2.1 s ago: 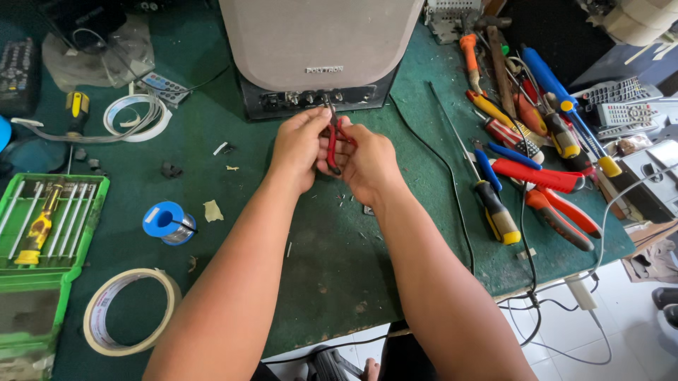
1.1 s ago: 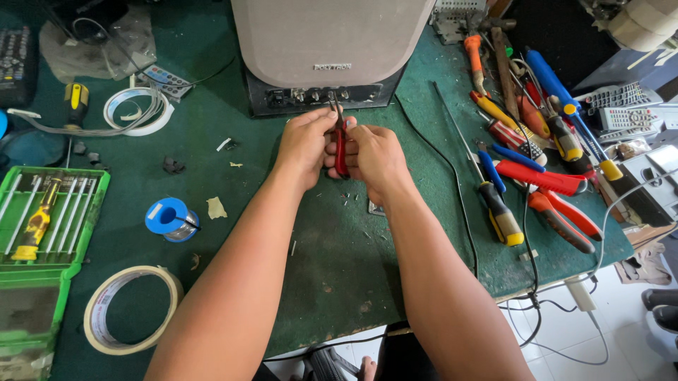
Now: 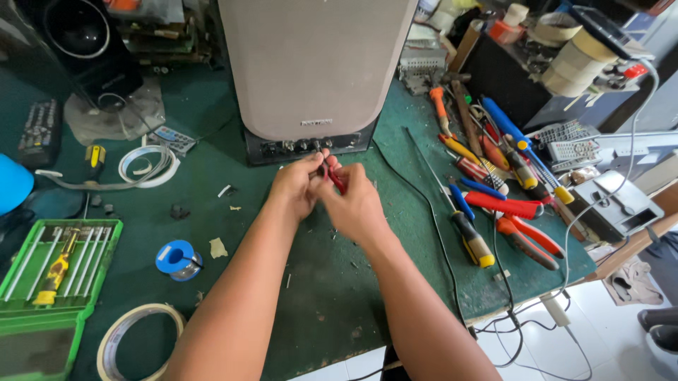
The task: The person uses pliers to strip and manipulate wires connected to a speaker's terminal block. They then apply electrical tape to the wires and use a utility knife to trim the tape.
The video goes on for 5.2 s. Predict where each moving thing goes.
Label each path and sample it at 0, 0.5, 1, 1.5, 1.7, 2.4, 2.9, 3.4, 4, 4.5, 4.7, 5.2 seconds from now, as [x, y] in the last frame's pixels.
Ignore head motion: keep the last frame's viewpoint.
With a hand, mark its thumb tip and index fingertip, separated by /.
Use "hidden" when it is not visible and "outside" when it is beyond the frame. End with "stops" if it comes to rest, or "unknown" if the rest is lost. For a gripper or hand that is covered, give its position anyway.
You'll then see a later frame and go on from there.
right hand: [315, 183]/[336, 177] [344, 170]/[336, 180] [315, 182]/[334, 180] [342, 176]/[326, 181] [341, 176]/[336, 181] [338, 174]/[333, 180] [328, 173]/[337, 181] [313, 185]/[338, 180] [349, 175]/[331, 175] [321, 177]/[335, 182] [346, 171]/[324, 177] [320, 180]/[334, 179]

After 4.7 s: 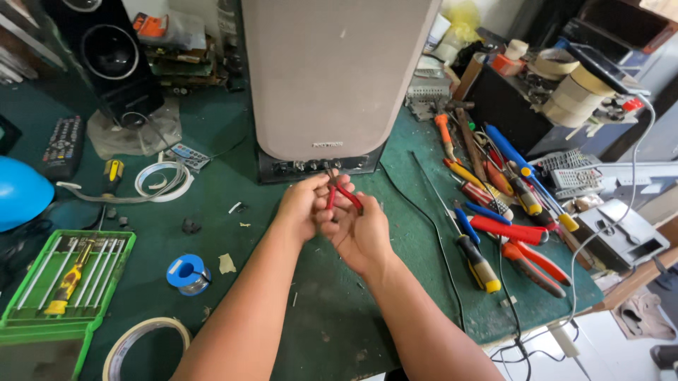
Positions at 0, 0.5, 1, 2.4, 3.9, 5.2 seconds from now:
right hand: [356, 191]/[334, 196] [329, 200]/[343, 198] [351, 203]/[334, 201] [348, 198]/[336, 195] [345, 197]/[344, 200] [341, 189]/[338, 201]

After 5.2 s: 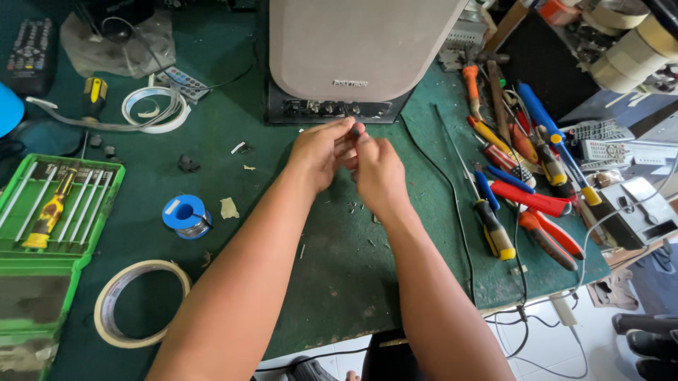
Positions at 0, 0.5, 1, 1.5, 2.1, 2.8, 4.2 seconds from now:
small red-handled needle-nose pliers: [356, 134] [355, 143] [354, 137] [353, 145] [360, 146] [356, 148] [357, 139]
left hand: [353, 121]/[355, 118] [350, 122]/[357, 116] [351, 120]/[360, 117] [347, 123]/[353, 120] [355, 131]/[357, 127] [351, 131]/[351, 136] [353, 117]/[356, 120]
right hand: [362, 137]/[356, 151] [374, 144]/[365, 148] [378, 144]/[353, 147] [342, 157]/[364, 150] [341, 177]/[372, 161] [367, 147]/[354, 159] [331, 153]/[356, 153]

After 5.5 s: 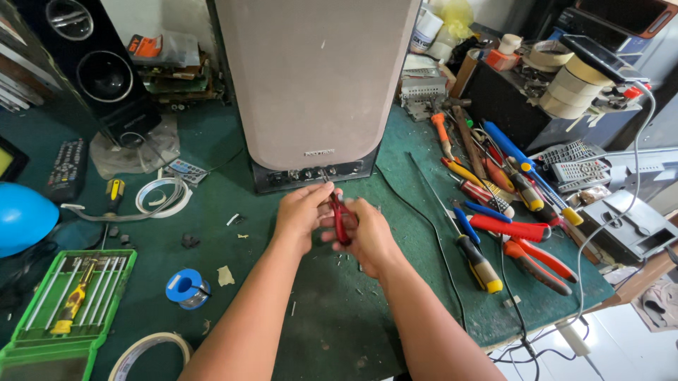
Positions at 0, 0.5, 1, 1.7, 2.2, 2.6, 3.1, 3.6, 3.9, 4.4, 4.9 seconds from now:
small red-handled needle-nose pliers: [337, 210] [330, 210] [330, 206] [334, 201] [331, 195] [335, 204] [363, 184] [371, 176] [366, 176] [364, 176] [339, 212]
left hand: [337, 183]/[331, 184] [336, 185]/[331, 184] [333, 181]/[329, 179] [329, 184]/[332, 179] [327, 182]/[330, 179] [330, 181]/[332, 177] [320, 181]/[322, 179] [321, 183]/[326, 176] [325, 181]/[331, 174] [302, 177]/[302, 182] [300, 176]/[300, 180]
right hand: [346, 205]/[334, 209] [337, 205]/[332, 211] [336, 200]/[330, 205] [339, 190]/[333, 205] [345, 195]/[321, 201] [348, 189]/[338, 204] [359, 196]/[359, 187] [365, 188]/[368, 178] [360, 191]/[361, 178] [362, 189]/[363, 180] [346, 200]/[334, 211]

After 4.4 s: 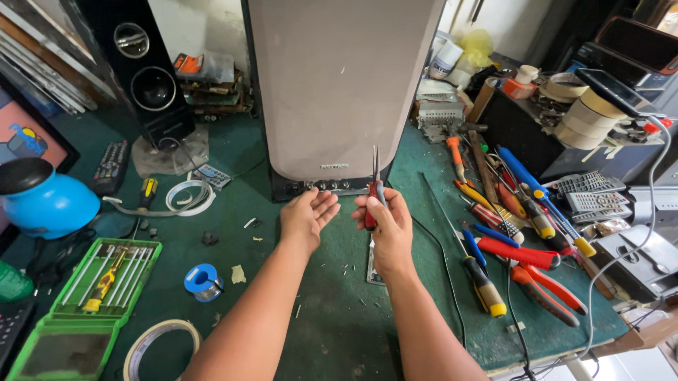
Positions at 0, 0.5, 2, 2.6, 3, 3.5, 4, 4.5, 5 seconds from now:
small red-handled needle-nose pliers: [374, 189] [349, 222] [341, 213] [340, 212] [346, 210] [340, 210] stops
left hand: [317, 188]/[317, 192] [316, 186]/[316, 190] [316, 186]/[315, 192] [318, 186]/[315, 192] [332, 192]/[331, 198] [337, 194]/[341, 194] [342, 191]/[342, 192] [341, 198]/[339, 200] [339, 195]/[340, 194]
right hand: [371, 201]/[373, 193] [356, 211]/[344, 220] [351, 211]/[329, 213] [350, 210]/[329, 213] [353, 211]/[340, 208] [318, 223]/[342, 218] [361, 215]/[341, 217] [350, 217]/[345, 221] [349, 213]/[340, 217]

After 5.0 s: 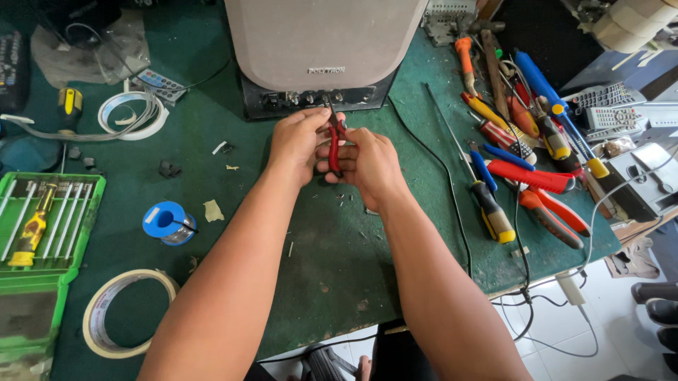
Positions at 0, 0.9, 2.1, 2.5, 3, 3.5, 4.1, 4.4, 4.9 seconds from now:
small red-handled needle-nose pliers: [335, 134] [338, 137] [326, 141] [336, 135] [341, 129] [314, 135] [321, 139] [320, 136] [326, 138]
green screwdriver set case: [32, 271] [32, 271] [32, 271] [32, 271] [32, 271] [32, 263] outside outside [46, 282]
left hand: [331, 110]/[332, 108] [336, 113]/[335, 114] [335, 111]/[335, 113] [333, 112]/[330, 111] [328, 122]/[319, 117] [59, 265]/outside [18, 263]/outside outside [81, 285]/outside
right hand: [346, 133]/[334, 138] [348, 135]/[339, 139] [336, 130]/[329, 135] [350, 129]/[337, 132] [363, 131]/[341, 127] [337, 141]/[318, 130] [337, 140]/[323, 134] stops

